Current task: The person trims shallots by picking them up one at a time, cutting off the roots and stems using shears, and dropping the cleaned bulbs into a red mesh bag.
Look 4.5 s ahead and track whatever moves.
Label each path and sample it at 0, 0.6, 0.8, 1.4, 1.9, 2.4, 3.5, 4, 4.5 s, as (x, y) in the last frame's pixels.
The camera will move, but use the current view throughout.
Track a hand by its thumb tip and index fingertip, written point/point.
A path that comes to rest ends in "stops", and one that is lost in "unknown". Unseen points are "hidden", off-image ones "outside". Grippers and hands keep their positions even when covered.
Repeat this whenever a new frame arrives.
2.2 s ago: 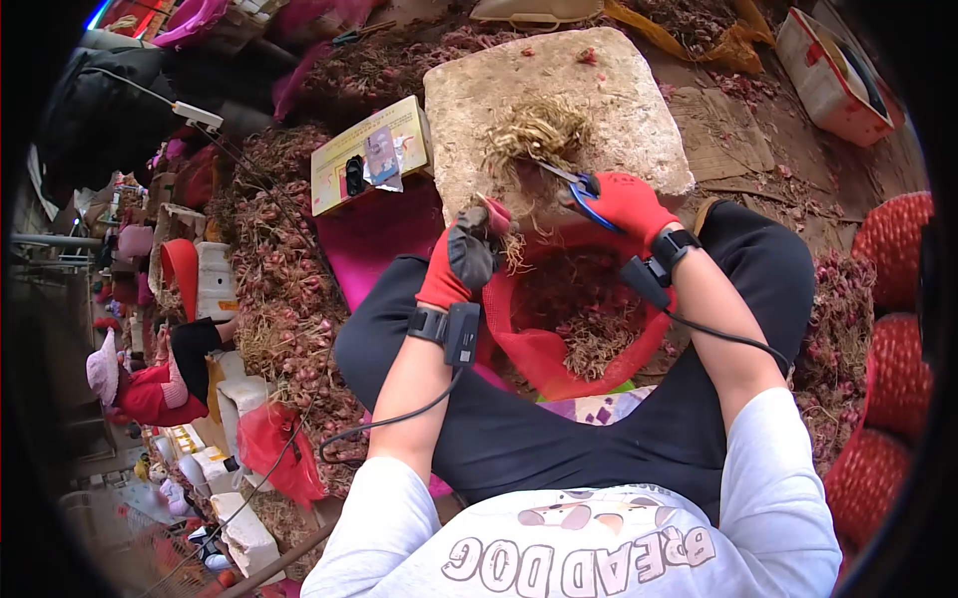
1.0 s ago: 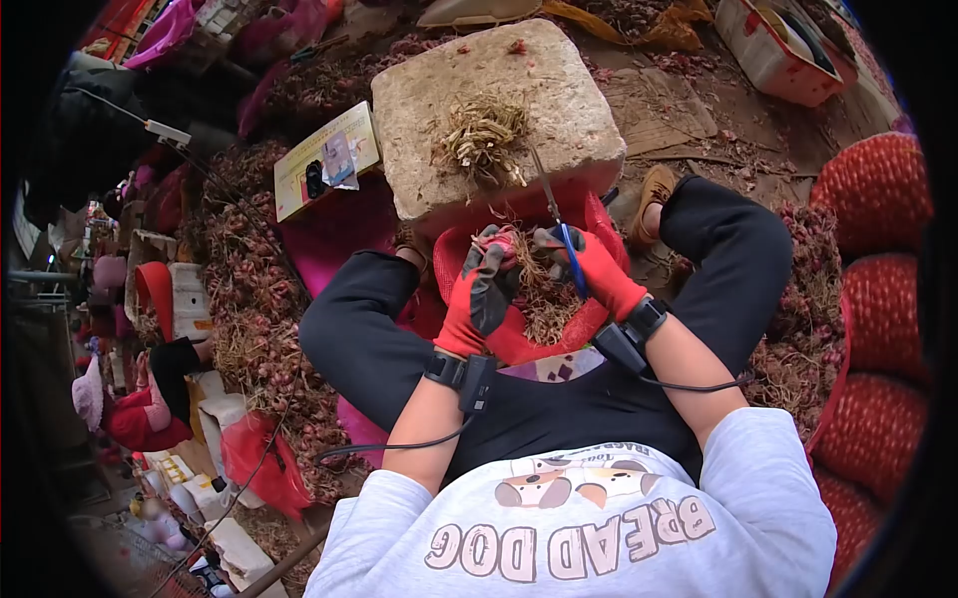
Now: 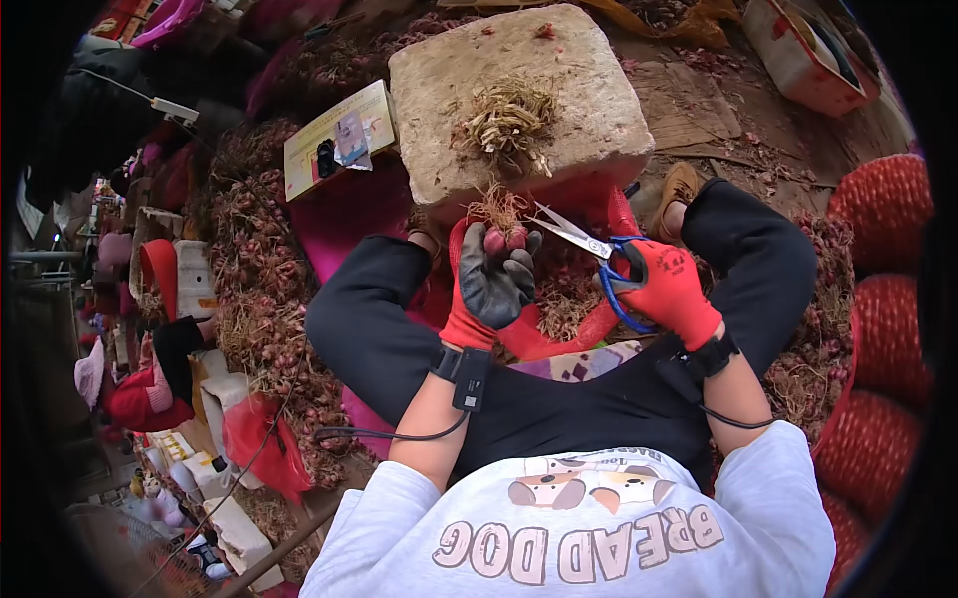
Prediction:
blue-handled scissors: (602, 250) (601, 275) (608, 279) (604, 292) (609, 298) (602, 299) (609, 299) stops
small cluster of red shallot bulbs: (504, 238) (514, 253) (522, 258) (526, 269) (524, 261) (528, 269) (531, 261) (527, 255) (521, 259)
left hand: (483, 226)/(515, 227) (490, 231)/(525, 242) (496, 237)/(534, 249) (504, 248)/(526, 261) (500, 249)/(514, 249) (514, 257)/(520, 258) (539, 279)/(522, 235) (532, 270)/(522, 237) (499, 252)/(519, 235)
right hand: (609, 279)/(622, 256) (616, 306)/(630, 283) (622, 310)/(637, 288) (608, 320)/(627, 302) (603, 321)/(615, 327) (601, 326)/(620, 313) (610, 324)/(628, 310) (607, 324)/(626, 312) (605, 321)/(622, 316)

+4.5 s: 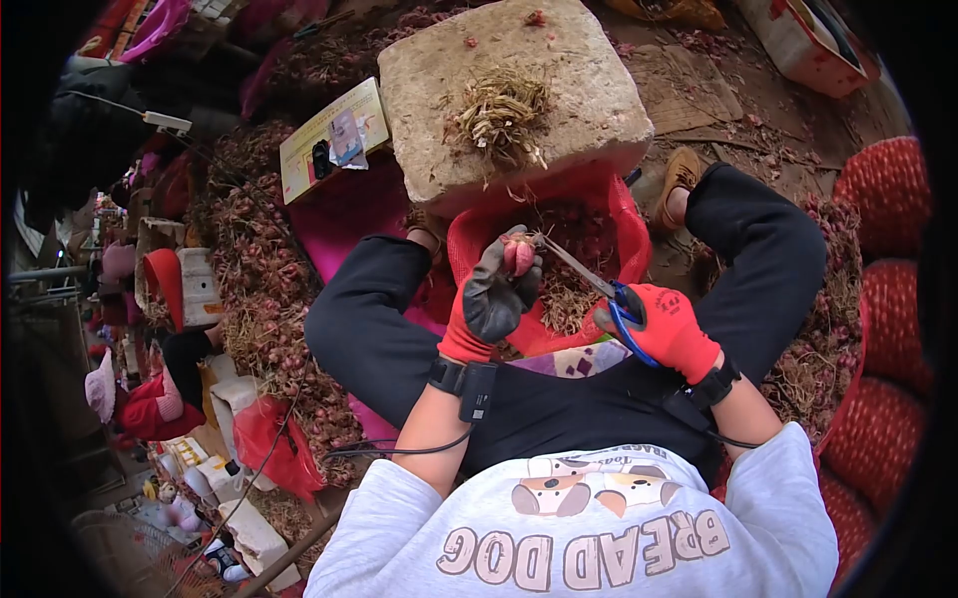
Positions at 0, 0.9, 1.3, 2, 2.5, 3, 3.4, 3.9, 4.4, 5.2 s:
blue-handled scissors: (611, 293) (563, 228) (562, 222) (568, 211) (585, 203) (576, 216) (581, 207) (554, 228) (551, 248) (577, 214)
small cluster of red shallot bulbs: (518, 256) (535, 270) (540, 255) (541, 254) (551, 245) (544, 244) (539, 243) (546, 264) (532, 264) (526, 246)
left hand: (494, 250)/(514, 232) (547, 281)/(536, 241) (537, 263)/(542, 245) (542, 276)/(541, 249) (548, 260)/(545, 241) (517, 239)/(531, 225) (534, 257)/(524, 232) (561, 276)/(546, 248) (529, 256)/(524, 249) (500, 248)/(526, 237)
right hand: (606, 318)/(624, 312) (560, 267)/(556, 264) (558, 255)/(561, 244) (557, 260)/(556, 231) (567, 244)/(570, 231) (576, 246)/(570, 243) (566, 242)/(566, 226) (562, 263)/(557, 231) (559, 278)/(563, 245) (563, 249)/(561, 240)

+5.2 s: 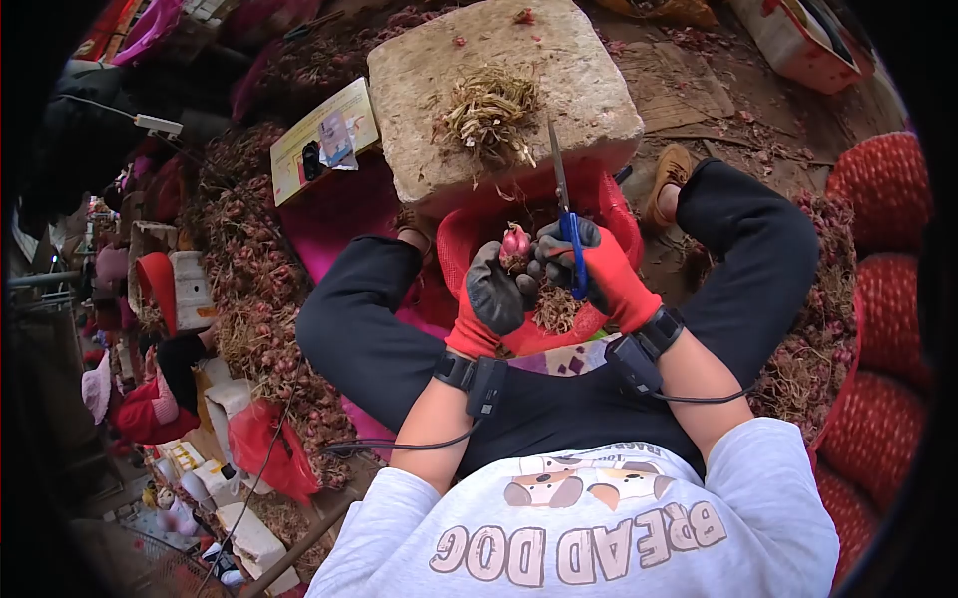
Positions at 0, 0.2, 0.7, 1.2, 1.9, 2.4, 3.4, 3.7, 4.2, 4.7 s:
blue-handled scissors: (566, 212) (564, 207) (559, 212) (520, 249) (564, 206) (553, 212) (572, 233) (577, 230) (594, 215) (570, 214)
small cluster of red shallot bulbs: (515, 245) (518, 243) (530, 251) (518, 265) (517, 246) (488, 230) (466, 227) (481, 233) (508, 234) (552, 239)
left hand: (489, 247)/(515, 236) (494, 242)/(519, 234) (517, 246)/(525, 240) (500, 251)/(518, 247) (491, 243)/(517, 245) (462, 239)/(481, 224) (454, 235)/(464, 219) (475, 240)/(479, 223) (493, 242)/(502, 236) (528, 254)/(533, 229)
right hand: (551, 248)/(549, 238) (546, 241)/(548, 224) (549, 242)/(550, 223) (534, 268)/(533, 241) (548, 238)/(554, 226) (539, 248)/(549, 226) (600, 261)/(599, 222) (603, 253)/(605, 218) (582, 243)/(585, 228) (574, 233)/(552, 233)

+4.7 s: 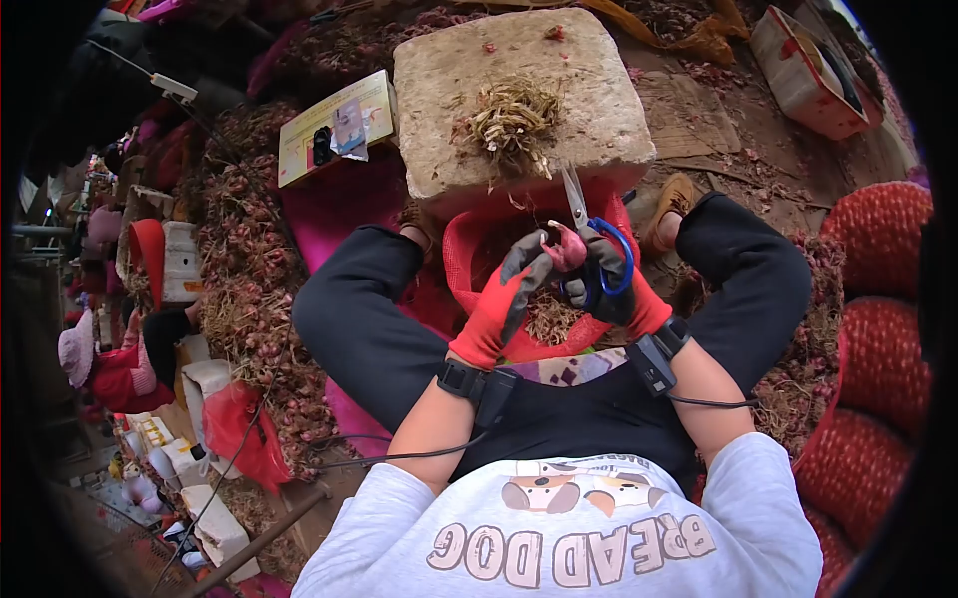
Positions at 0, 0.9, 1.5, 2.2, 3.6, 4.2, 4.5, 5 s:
blue-handled scissors: (584, 227) (605, 215) (582, 225) (584, 217) (578, 259) (587, 279) (588, 279) (611, 268)
small cluster of red shallot bulbs: (564, 250) (547, 249) (559, 250) (554, 246) (499, 233) (503, 229) (508, 234) (319, 330)
left hand: (541, 261)/(547, 237) (552, 273)/(534, 251) (562, 277)/(550, 253) (560, 284)/(545, 260) (498, 244)/(500, 230) (492, 244)/(501, 234) (500, 246)/(507, 235) (320, 345)/(321, 320)
right hand: (586, 246)/(564, 244) (579, 259)/(581, 236) (570, 259)/(579, 231) (561, 250)/(556, 240) (584, 295)/(601, 267) (595, 311)/(606, 287) (598, 310)/(609, 286) (606, 293)/(601, 281)

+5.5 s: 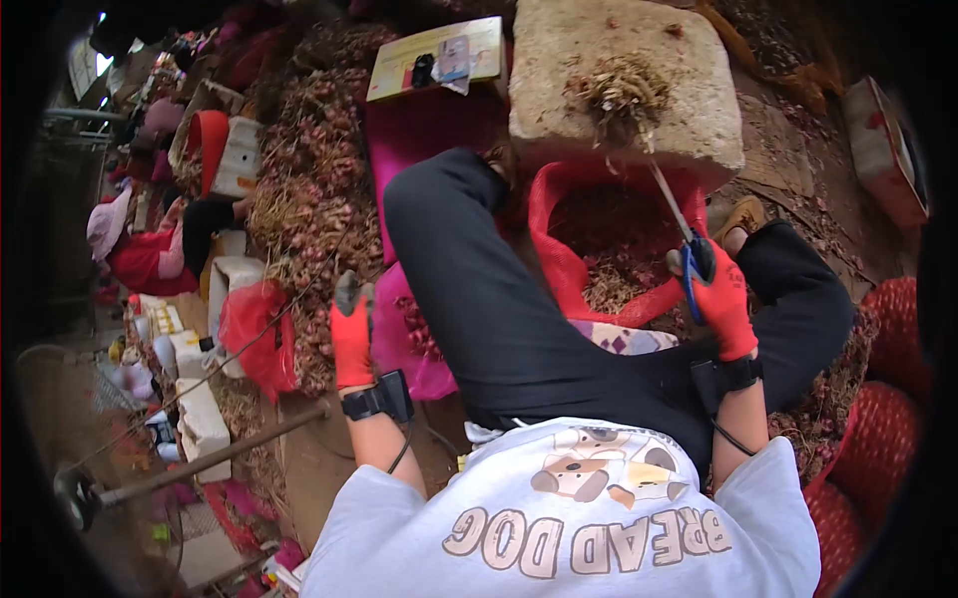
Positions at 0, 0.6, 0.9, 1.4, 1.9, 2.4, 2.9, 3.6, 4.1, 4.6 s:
blue-handled scissors: (687, 239) (736, 173) (739, 162) (712, 167) (648, 111) (682, 88) (654, 87) (638, 149) (697, 193) (712, 192)
bunch of shallots with dry stalks: (623, 94) (638, 89) (636, 68) (665, 66) (665, 66) (645, 73) (634, 74) (634, 95) stops
red shallot with pale stem: hidden hidden hidden hidden (605, 131) (593, 112) (580, 130) (586, 131) (642, 200) (653, 220)
left hand: (364, 292)/(351, 273) (607, 120)/(593, 74) (604, 75)/(610, 71) (524, 69)/(532, 71) (620, 126)/(599, 96) (597, 116)/(597, 103) (582, 127)/(587, 123) (585, 132)/(588, 126) (646, 222)/(646, 180) (646, 233)/(652, 217)
right hand: (677, 264)/(688, 254) (725, 189)/(740, 187) (730, 178)/(742, 181) (711, 189)/(726, 179) (652, 125)/(662, 124) (670, 98)/(672, 94) (647, 102)/(648, 110) (638, 155)/(637, 169) (678, 224)/(672, 214) (683, 219)/(680, 203)

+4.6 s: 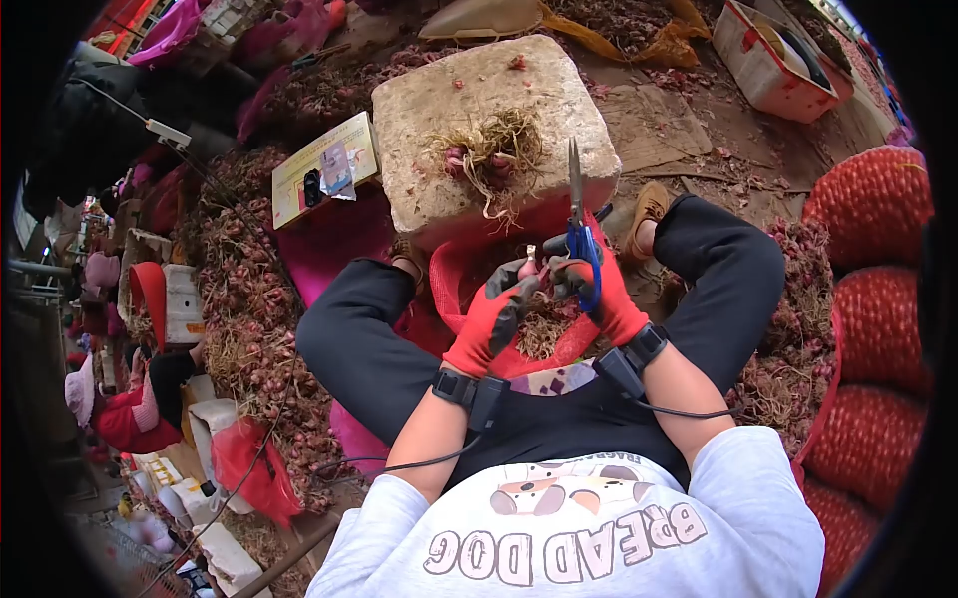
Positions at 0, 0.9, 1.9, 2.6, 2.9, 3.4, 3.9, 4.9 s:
blue-handled scissors: (578, 221) (552, 242) (589, 234) (571, 242) (561, 242) (568, 238) (555, 242) (552, 244)
left hand: (531, 286)/(533, 268) (522, 273)/(528, 266) (526, 276)/(515, 259) (527, 280)/(526, 264) (535, 298)/(531, 271) (547, 301)/(537, 276) (539, 302)/(534, 270) (540, 298)/(535, 271)
right hand: (557, 261)/(552, 245) (538, 281)/(536, 263) (562, 263)/(566, 255) (555, 276)/(550, 267) (540, 277)/(547, 256) (547, 273)/(547, 258) (550, 267)/(555, 256) (552, 277)/(548, 267)

